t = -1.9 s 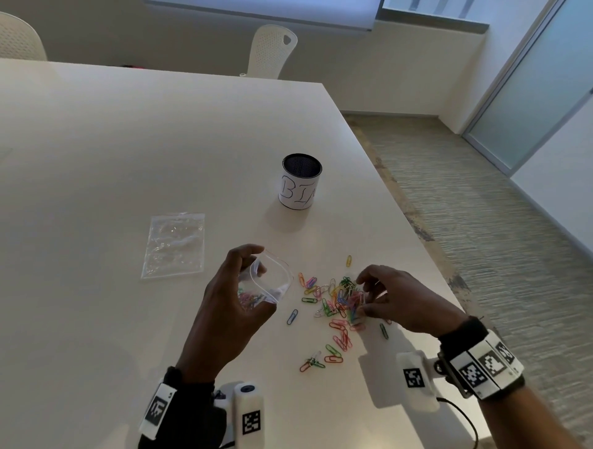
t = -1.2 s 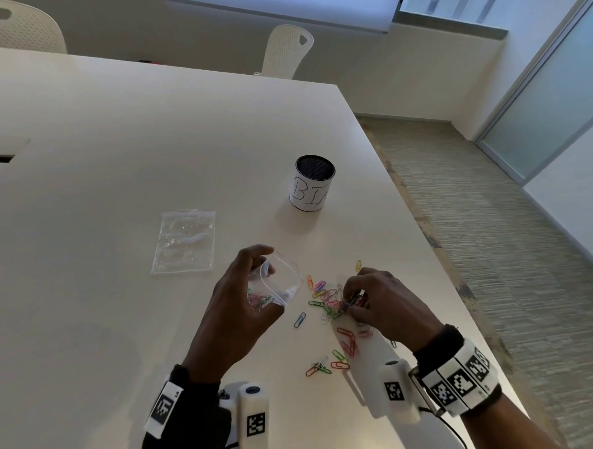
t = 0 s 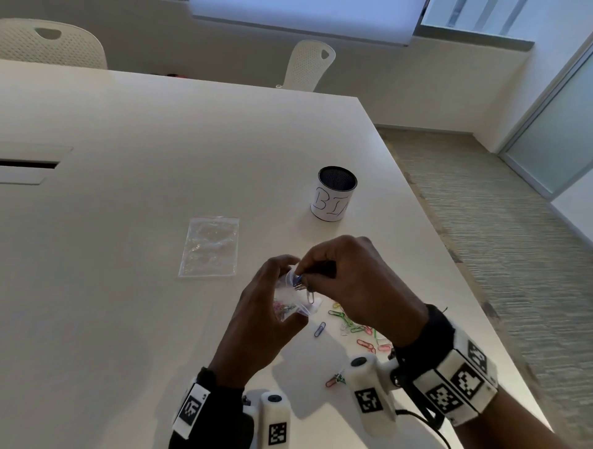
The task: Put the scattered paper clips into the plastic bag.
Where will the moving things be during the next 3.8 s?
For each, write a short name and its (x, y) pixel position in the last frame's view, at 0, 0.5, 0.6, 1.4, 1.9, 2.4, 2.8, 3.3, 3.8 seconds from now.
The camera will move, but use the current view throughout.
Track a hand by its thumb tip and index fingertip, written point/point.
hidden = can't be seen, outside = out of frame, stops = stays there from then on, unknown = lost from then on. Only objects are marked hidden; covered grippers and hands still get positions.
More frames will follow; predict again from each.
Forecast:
bunch of colored paper clips: (357, 331) (357, 331) (357, 331) (352, 314) (350, 317) (361, 317) (354, 327) stops
right hand: (302, 280)/(294, 274) (363, 275)/(358, 264) (383, 278)/(373, 268) (346, 331)/(347, 292) (358, 311)/(350, 308) (367, 292)/(365, 288) (316, 274)/(313, 265) (356, 269)/(352, 257) (437, 324)/(419, 315)

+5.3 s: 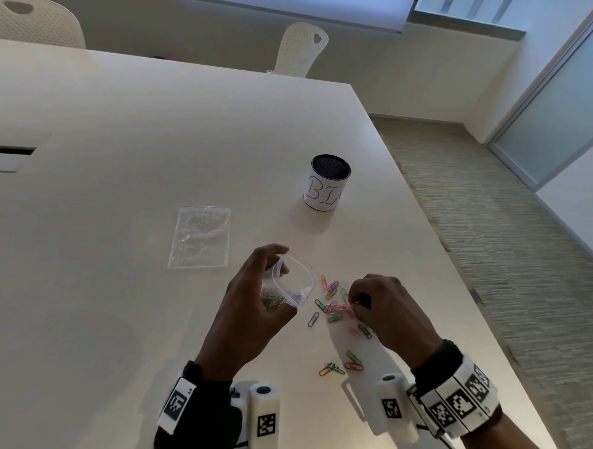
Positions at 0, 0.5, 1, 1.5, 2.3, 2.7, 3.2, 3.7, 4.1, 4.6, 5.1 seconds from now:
right hand: (352, 303)/(349, 306) (343, 278)/(340, 271) (300, 276)/(291, 267) (324, 300)/(321, 267) (342, 322)/(331, 291) (338, 304)/(335, 304) (345, 287)/(342, 281) (308, 270)/(301, 260) (332, 260)/(329, 251) (319, 326)/(316, 322) (346, 328)/(343, 297)

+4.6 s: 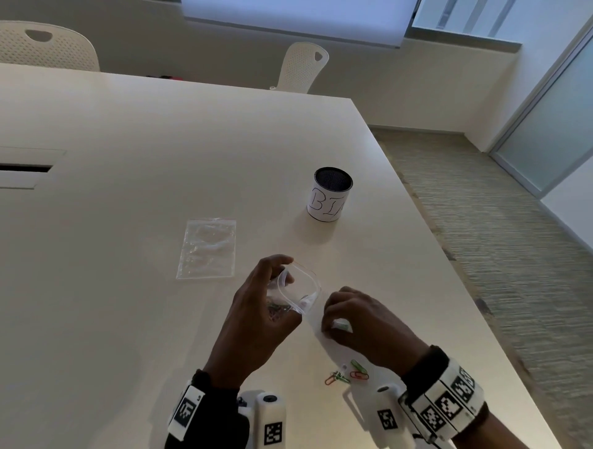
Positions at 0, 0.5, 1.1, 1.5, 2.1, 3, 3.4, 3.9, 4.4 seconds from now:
bunch of colored paper clips: (344, 327) (351, 321) (337, 319) (342, 318) (350, 356) (350, 356) (350, 356) (348, 338) (337, 316)
right hand: (325, 334)/(322, 331) (351, 337)/(348, 306) (332, 319)/(327, 316) (348, 314)/(343, 313) (339, 283)/(336, 276) (328, 308)/(312, 304) (353, 332)/(336, 325) (345, 348)/(335, 335) (341, 316)/(342, 319)

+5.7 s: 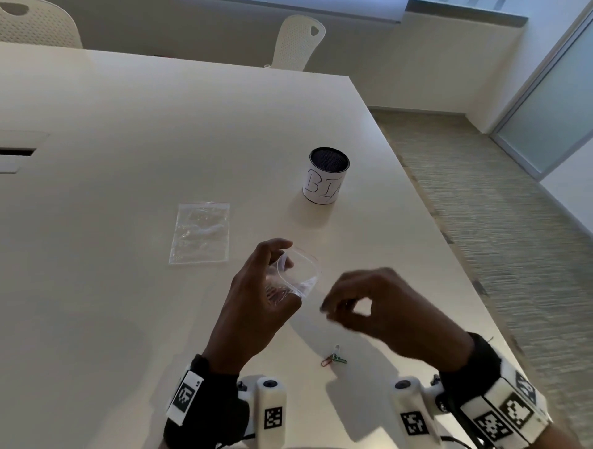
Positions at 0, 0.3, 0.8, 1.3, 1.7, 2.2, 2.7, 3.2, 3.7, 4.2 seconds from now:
right hand: (331, 326)/(319, 316) (333, 369)/(325, 369) (341, 319)/(325, 315) (352, 273)/(344, 272) (316, 261)/(307, 256) (311, 261)/(314, 248) (333, 252)/(338, 246) (329, 298)/(329, 293) (346, 267)/(343, 261) (311, 267)/(307, 265)

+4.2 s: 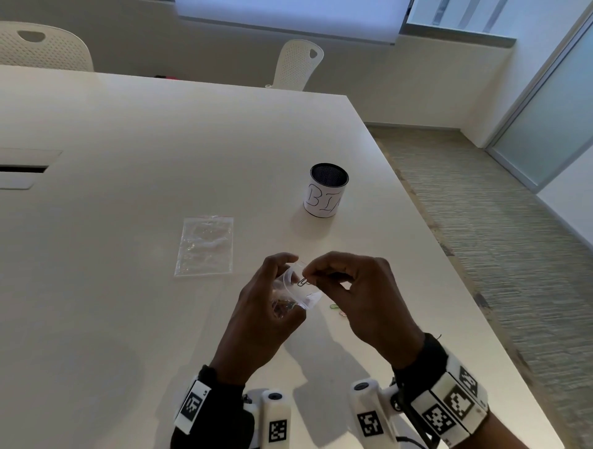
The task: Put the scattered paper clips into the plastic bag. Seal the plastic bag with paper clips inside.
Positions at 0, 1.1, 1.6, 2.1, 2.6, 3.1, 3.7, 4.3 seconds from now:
left hand: (305, 306)/(296, 261) (306, 308)/(298, 262) (307, 307)/(300, 263) (306, 307)/(299, 262) (306, 308)/(299, 263) (305, 310)/(300, 264) (308, 306)/(296, 260) (301, 313)/(300, 287)
right hand: (313, 277)/(309, 276) (334, 304)/(333, 303) (347, 272)/(344, 267) (338, 314)/(339, 299) (348, 318)/(342, 319) (318, 268)/(318, 264) (300, 274)/(301, 261) (290, 258)/(286, 258)

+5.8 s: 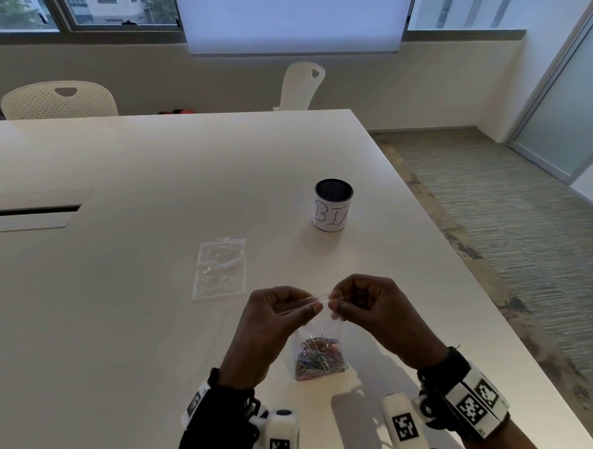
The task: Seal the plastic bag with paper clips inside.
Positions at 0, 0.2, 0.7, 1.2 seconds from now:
left hand: (319, 308)/(315, 301) (320, 308)/(317, 302) (322, 306)/(322, 306) (309, 309)/(304, 314)

